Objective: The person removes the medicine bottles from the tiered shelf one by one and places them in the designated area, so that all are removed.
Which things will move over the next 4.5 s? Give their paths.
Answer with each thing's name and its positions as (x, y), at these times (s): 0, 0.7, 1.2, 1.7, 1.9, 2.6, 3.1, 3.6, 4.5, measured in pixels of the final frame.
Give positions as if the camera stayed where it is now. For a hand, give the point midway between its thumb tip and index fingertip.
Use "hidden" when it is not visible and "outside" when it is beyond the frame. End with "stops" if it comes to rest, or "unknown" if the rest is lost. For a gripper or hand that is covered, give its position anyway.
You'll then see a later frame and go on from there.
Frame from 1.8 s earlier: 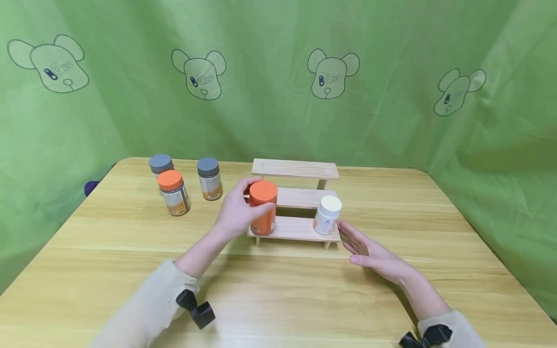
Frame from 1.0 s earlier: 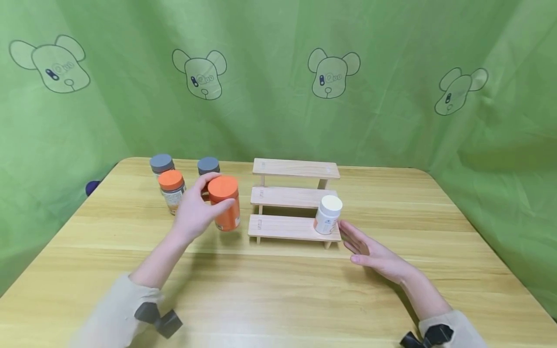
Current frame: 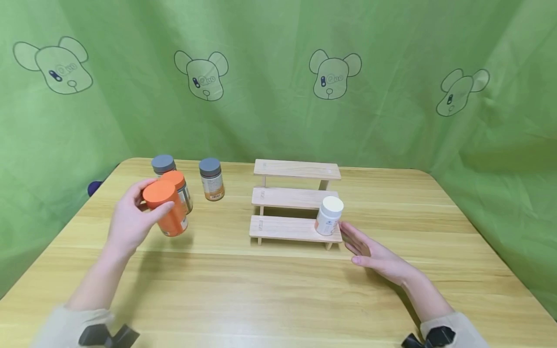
large orange bottle: (165, 208) (140, 210) (132, 210) stops
left hand: (181, 190) (152, 192) (144, 192) (144, 195) (144, 195) (142, 192) (145, 178) (201, 181) (300, 205)

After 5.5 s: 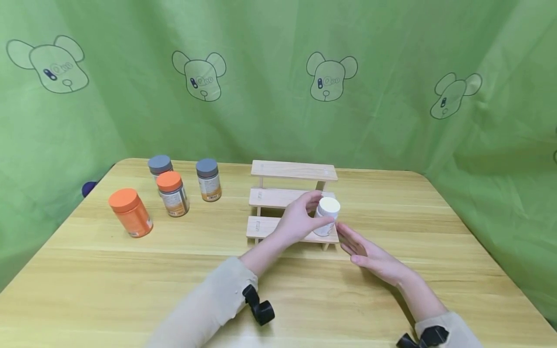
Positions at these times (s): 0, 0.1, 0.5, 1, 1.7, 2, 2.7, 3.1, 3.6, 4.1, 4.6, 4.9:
small white bottle: (326, 217) (326, 217) (327, 216) (326, 217) (322, 217) (315, 213) (275, 203) (237, 195) (206, 197) (191, 206) (189, 214) (188, 218)
left hand: (341, 205) (342, 205) (342, 206) (342, 207) (338, 207) (331, 203) (291, 194) (251, 185) (220, 187) (206, 194) (202, 203) (202, 208)

